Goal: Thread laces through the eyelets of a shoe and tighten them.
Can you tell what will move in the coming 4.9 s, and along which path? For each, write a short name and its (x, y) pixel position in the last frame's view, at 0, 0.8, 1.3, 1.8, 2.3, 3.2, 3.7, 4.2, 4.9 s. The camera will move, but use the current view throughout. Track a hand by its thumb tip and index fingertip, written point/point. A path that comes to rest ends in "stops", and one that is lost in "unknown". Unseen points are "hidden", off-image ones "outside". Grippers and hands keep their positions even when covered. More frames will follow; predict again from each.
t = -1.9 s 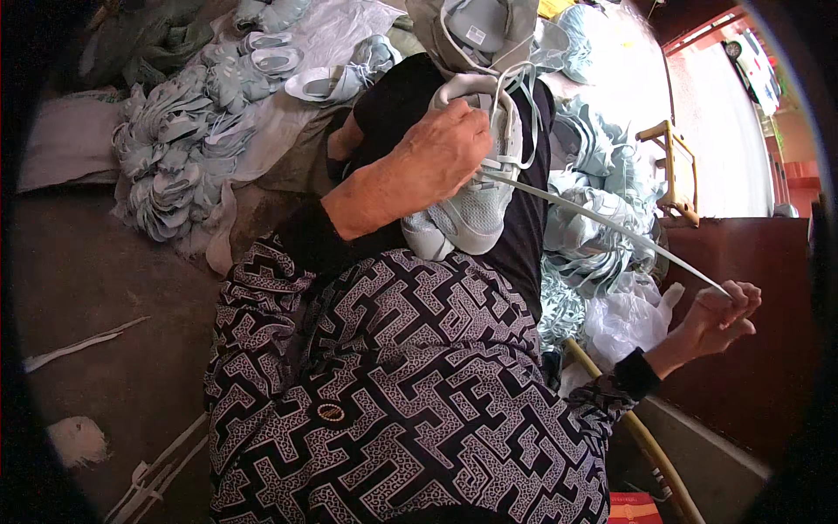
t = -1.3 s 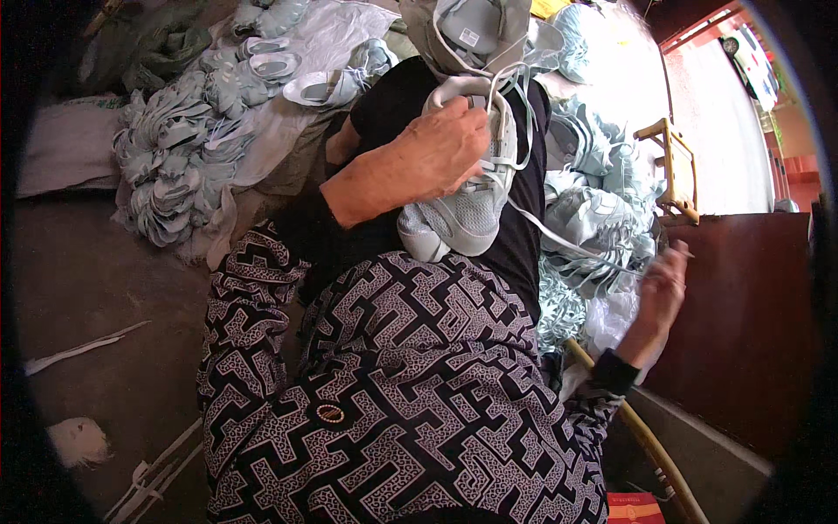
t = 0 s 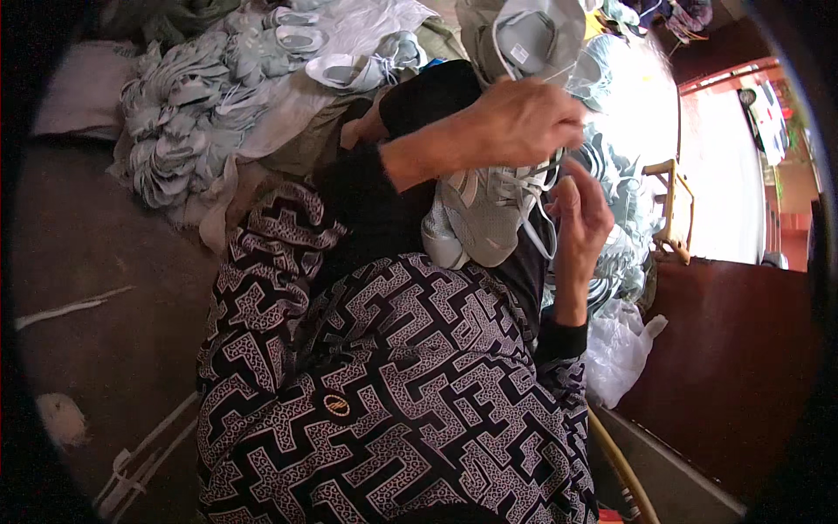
left hand: (573, 145)/(565, 143) (488, 209)/(522, 148) (529, 173)/(540, 159) (515, 184)/(522, 168) (515, 176)/(520, 170) (588, 263)/(592, 247) (528, 183)/(531, 176) (528, 172)/(532, 171) (523, 161)/(524, 156)
right hand: (565, 181)/(554, 179) (702, 237)/(695, 225) (545, 198)/(539, 198) (531, 212)/(530, 213) (534, 202)/(528, 206) (557, 195)/(551, 198) (542, 189)/(537, 196) (549, 187)/(550, 190) (541, 175)/(540, 148)

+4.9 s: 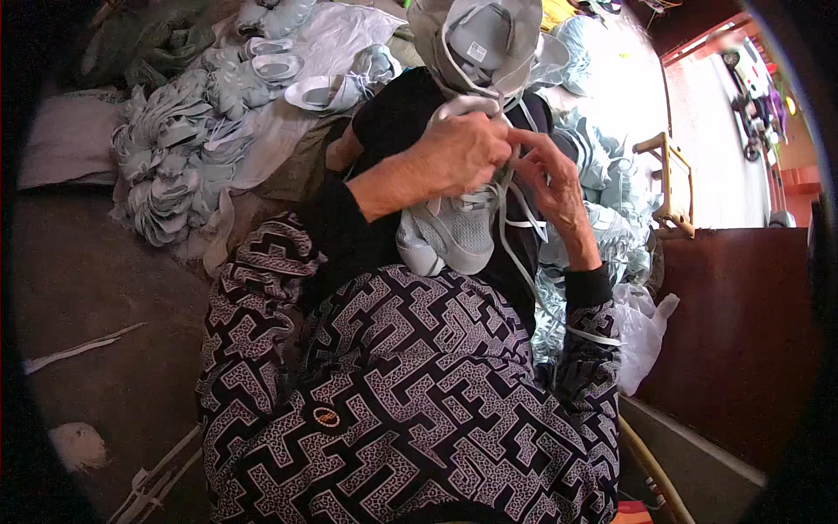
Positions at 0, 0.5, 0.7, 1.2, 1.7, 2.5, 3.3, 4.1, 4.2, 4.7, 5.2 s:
pale grey flat shoelace: (501, 194) (502, 197) (510, 196) (515, 180) (502, 175) (486, 185) (476, 180) (498, 170) (483, 178) (471, 168) (472, 169)
left hand: (493, 158)/(493, 153) (500, 171)/(501, 161) (493, 194)/(491, 185) (493, 192)/(493, 186) (589, 5)/(593, 19) (484, 138)/(482, 118) (496, 144)/(481, 142) (491, 174)/(498, 144) (468, 169)/(476, 150) (282, 126)/(306, 124) (342, 137)/(332, 101)
right hand: (515, 170)/(510, 142) (516, 137)/(512, 152) (589, 117)/(584, 110) (716, 173)/(709, 161) (725, 198)/(720, 186) (509, 189)/(510, 186) (488, 183)/(492, 192) (570, 109)/(544, 130) (566, 104)/(534, 112) (526, 163)/(526, 154) (538, 165)/(538, 136)

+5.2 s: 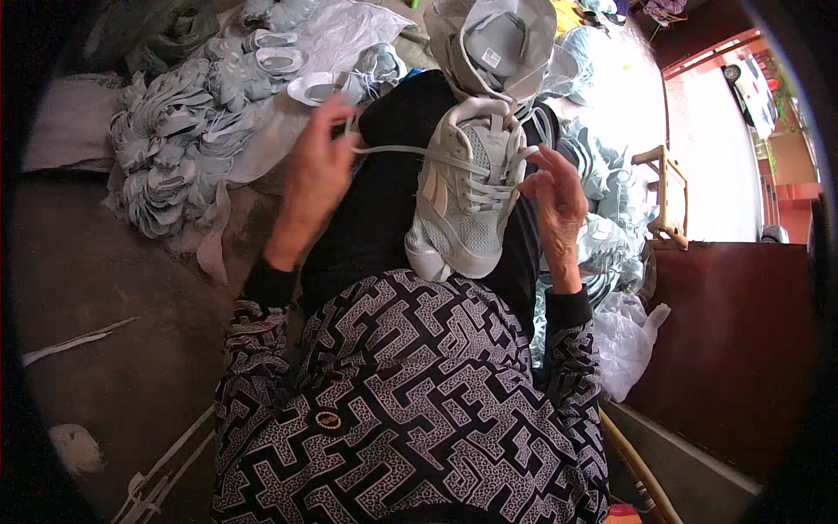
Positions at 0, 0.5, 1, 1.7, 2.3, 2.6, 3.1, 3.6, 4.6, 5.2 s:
pale grey flat shoelace: (479, 176) (485, 188) (489, 195) (489, 201) (478, 175) (479, 177) (480, 176) (481, 178) (492, 184) (491, 190)
left hand: (349, 137)/(341, 99) (453, 180)/(450, 149) (476, 205)/(464, 185) (467, 213)/(460, 232) (226, 119)/(235, 104) (229, 117)/(237, 100) (213, 120)/(218, 105) (209, 117)/(215, 99) (384, 108)/(393, 101) (459, 175)/(457, 168)
right hand: (544, 175)/(546, 147) (528, 158)/(520, 131) (527, 159)/(519, 136) (528, 155)/(518, 138) (544, 148)/(534, 131) (502, 159)/(520, 151) (518, 165)/(523, 153) (531, 148)/(523, 129) (653, 250)/(652, 236) (578, 184)/(571, 174)

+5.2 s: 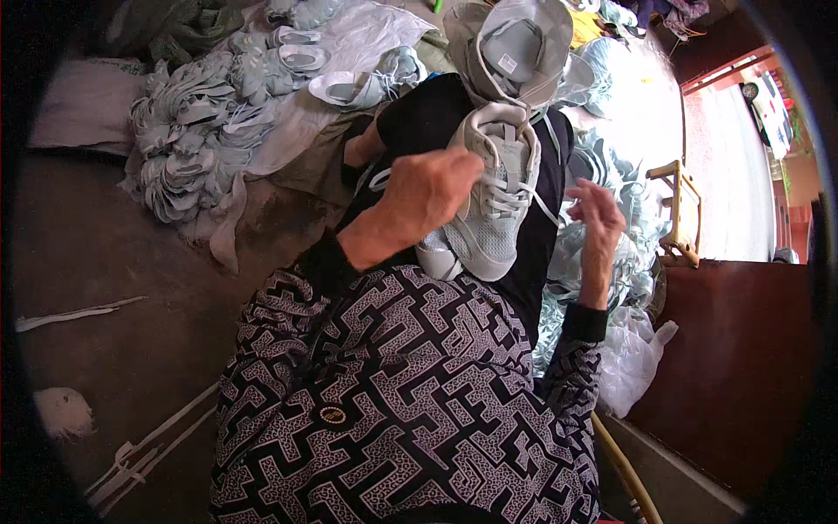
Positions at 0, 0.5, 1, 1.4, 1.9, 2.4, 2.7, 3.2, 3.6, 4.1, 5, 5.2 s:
pale grey flat shoelace: (503, 193) (507, 194) (512, 198) (500, 191) (515, 191) (503, 195) (503, 194) (509, 198) (540, 185) (544, 176) (509, 189) (518, 182)
left hand: (472, 176)/(471, 169) (470, 178)/(472, 172) (479, 182)/(481, 177) (471, 173)/(464, 168) (480, 196)/(477, 190) (482, 171)/(481, 167) (464, 177)/(470, 168) (490, 176)/(496, 171) (529, 194)/(525, 185) (516, 205)/(531, 169) (470, 171)/(482, 161) (473, 173)/(483, 164)
right hand: (591, 193)/(585, 182) (547, 189)/(544, 185) (544, 192)/(546, 191) (534, 179)/(541, 178) (534, 185)/(538, 179) (532, 183)/(526, 161) (544, 185)/(544, 172) (524, 156)/(531, 171) (581, 130)/(572, 135) (718, 196)/(713, 190) (631, 144)/(631, 140) (654, 154)/(654, 136)

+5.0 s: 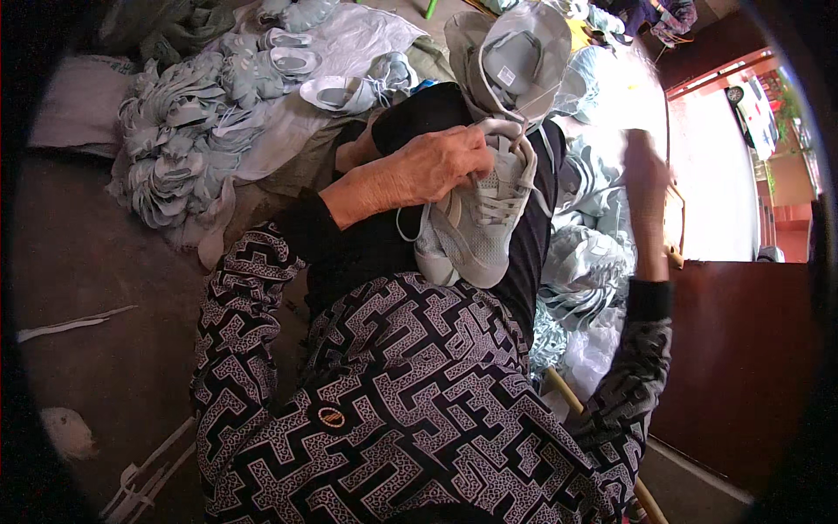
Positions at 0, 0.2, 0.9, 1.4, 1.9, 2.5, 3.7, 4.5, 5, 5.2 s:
pale grey flat shoelace: (504, 196) (513, 190) (529, 182) (544, 182) (507, 178) (508, 180) (516, 183) (603, 155) (509, 176) (508, 181)
left hand: (470, 178)/(483, 169) (472, 181)/(483, 172) (476, 178)/(488, 173) (582, 169)/(589, 146) (311, 72)/(324, 62) (263, 50)/(280, 34) (566, 108)/(566, 108) (596, 166)/(618, 170) (272, 71)/(286, 65) (388, 101)/(394, 99)
right hand: (623, 155)/(623, 151) (645, 165)/(645, 147) (728, 171)/(728, 165) (787, 184)/(778, 156) (675, 184)/(672, 176) (677, 195)/(672, 175) (756, 170)/(739, 149) (692, 118)/(687, 102) (669, 179)/(667, 171) (608, 169)/(601, 167)

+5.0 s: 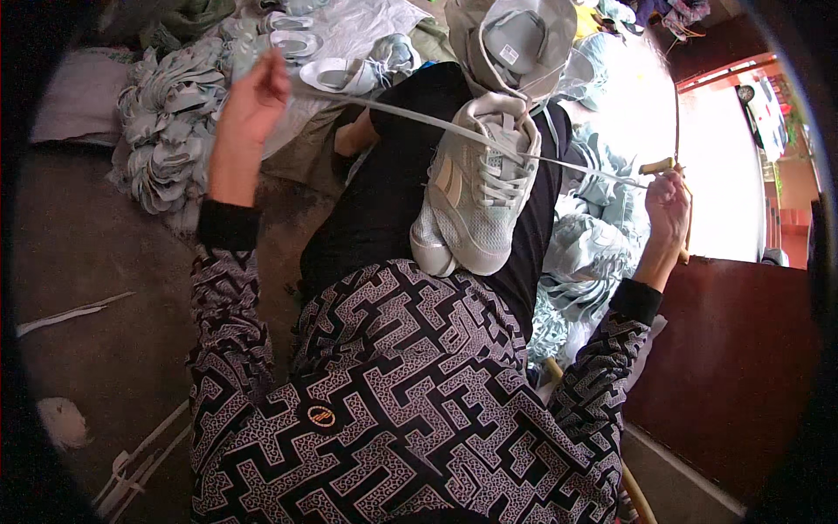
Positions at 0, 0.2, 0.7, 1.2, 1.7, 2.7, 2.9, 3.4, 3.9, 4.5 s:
pale grey mesh sneaker upper: (482, 183) (482, 183) (482, 183) (482, 183) (486, 178) (490, 191) (494, 192) (502, 198) (496, 202) (507, 206)
pale grey flat shoelace: (508, 162) (508, 168) (502, 169) (502, 178) (498, 164) (498, 187) (500, 188) (514, 189) (522, 200) (539, 156)
left hand: (267, 57)/(281, 51) (385, 85)/(391, 83) (453, 168)/(451, 167) (434, 156)/(432, 154) (463, 151)/(461, 150) (469, 164)/(477, 148) (474, 163)/(482, 149) (520, 168)/(516, 152) (523, 181)/(527, 171) (543, 183)/(531, 174)
right hand: (675, 172)/(673, 164) (613, 159)/(606, 156) (548, 184)/(544, 186) (541, 171)/(541, 173) (538, 167)/(542, 169) (527, 168)/(529, 150) (534, 173)/(530, 159) (525, 169)/(527, 166) (536, 163)/(533, 160) (581, 121)/(564, 125)

